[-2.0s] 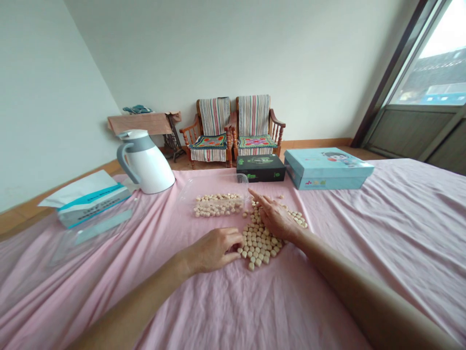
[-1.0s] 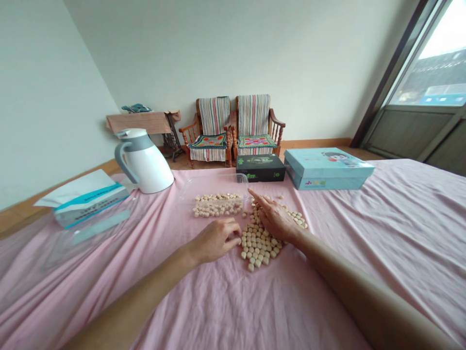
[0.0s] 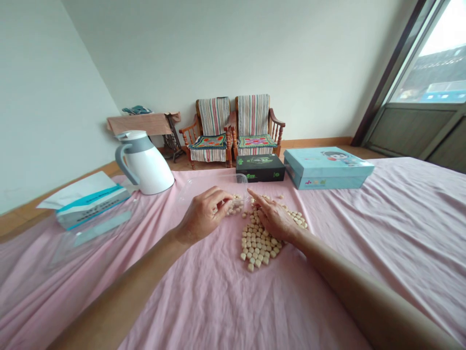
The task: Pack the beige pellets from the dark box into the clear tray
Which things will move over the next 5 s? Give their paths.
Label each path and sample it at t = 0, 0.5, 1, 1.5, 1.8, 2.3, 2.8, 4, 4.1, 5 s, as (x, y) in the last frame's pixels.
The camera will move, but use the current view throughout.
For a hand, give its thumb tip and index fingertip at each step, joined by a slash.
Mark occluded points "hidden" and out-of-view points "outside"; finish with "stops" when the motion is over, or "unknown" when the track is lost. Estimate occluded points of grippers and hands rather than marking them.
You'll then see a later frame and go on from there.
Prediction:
beige pellet: (243, 257) (243, 257) (242, 247) hidden hidden hidden hidden hidden hidden hidden
beige pellet: hidden hidden hidden hidden hidden hidden hidden (239, 244) (238, 229) hidden
left hand: (228, 204)/(232, 204) (239, 259)/(241, 260) (238, 246)/(239, 246) (224, 193)/(224, 193) (235, 221)/(238, 223) (242, 253)/(245, 250) (241, 251)/(243, 255) (239, 244)/(242, 245) (237, 228)/(240, 230) (241, 234)/(244, 234)

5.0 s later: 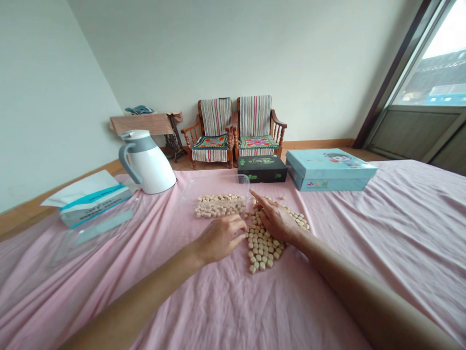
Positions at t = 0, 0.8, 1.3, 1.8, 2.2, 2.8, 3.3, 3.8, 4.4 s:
left hand: (243, 235)/(246, 234) (214, 190)/(216, 187) (228, 212)/(231, 212) (246, 233)/(249, 234) (215, 193)/(217, 189) (247, 259)/(245, 253) (253, 276)/(254, 278) (215, 194)/(216, 192) (230, 218)/(232, 219)

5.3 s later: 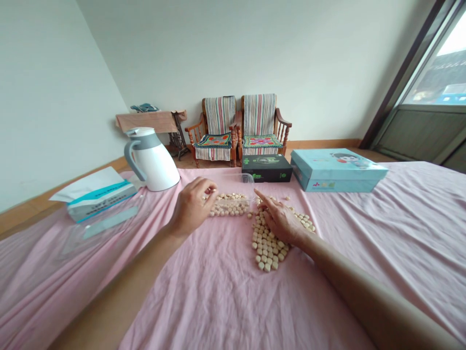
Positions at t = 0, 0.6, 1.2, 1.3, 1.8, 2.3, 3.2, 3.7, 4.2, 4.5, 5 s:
left hand: (216, 193)/(217, 194) (247, 233)/(248, 231) (258, 269)/(259, 268) (258, 267)/(258, 266) (224, 202)/(227, 200) (257, 254)/(257, 251) (237, 209)/(235, 199) (255, 241)/(257, 243) (229, 195)/(224, 180) (249, 229)/(256, 227) (253, 223)/(255, 224)

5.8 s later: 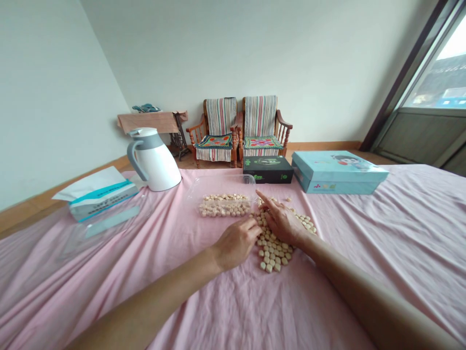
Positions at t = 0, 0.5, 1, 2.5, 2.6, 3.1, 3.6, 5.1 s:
left hand: (257, 239)/(262, 241) (254, 230)/(256, 233) (237, 207)/(242, 204) (240, 198)/(243, 194) (254, 222)/(257, 222) (256, 239)/(260, 241) (249, 208)/(253, 207) (239, 198)/(248, 191)
right hand: (269, 214)/(258, 191) (270, 214)/(258, 190) (271, 210)/(260, 189) (296, 203)/(292, 200) stops

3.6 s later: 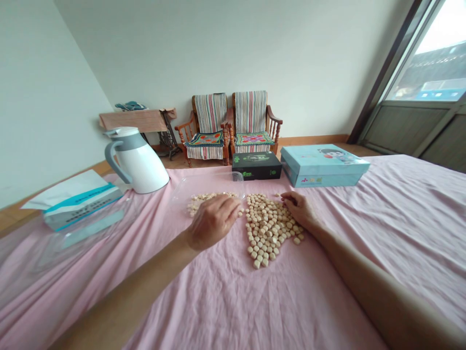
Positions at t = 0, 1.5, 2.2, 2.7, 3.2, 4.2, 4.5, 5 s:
left hand: (235, 207)/(239, 205) (225, 197)/(234, 189) (244, 213)/(248, 211) (232, 200)/(237, 197) (254, 226)/(257, 222) unknown

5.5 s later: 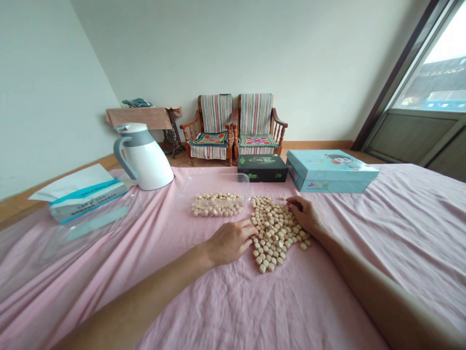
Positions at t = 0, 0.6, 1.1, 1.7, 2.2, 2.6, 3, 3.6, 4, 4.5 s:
beige pellet: hidden hidden hidden hidden hidden (259, 265) (259, 265) (246, 216) hidden hidden
left hand: (249, 234)/(255, 236) (235, 199)/(241, 191) (253, 245)/(261, 246) (239, 207)/(246, 204) (258, 251)/(262, 252) (232, 200)/(239, 196) (252, 244)/(259, 244) (240, 218)/(247, 218) (254, 230)/(258, 232) (261, 255)/(264, 257)

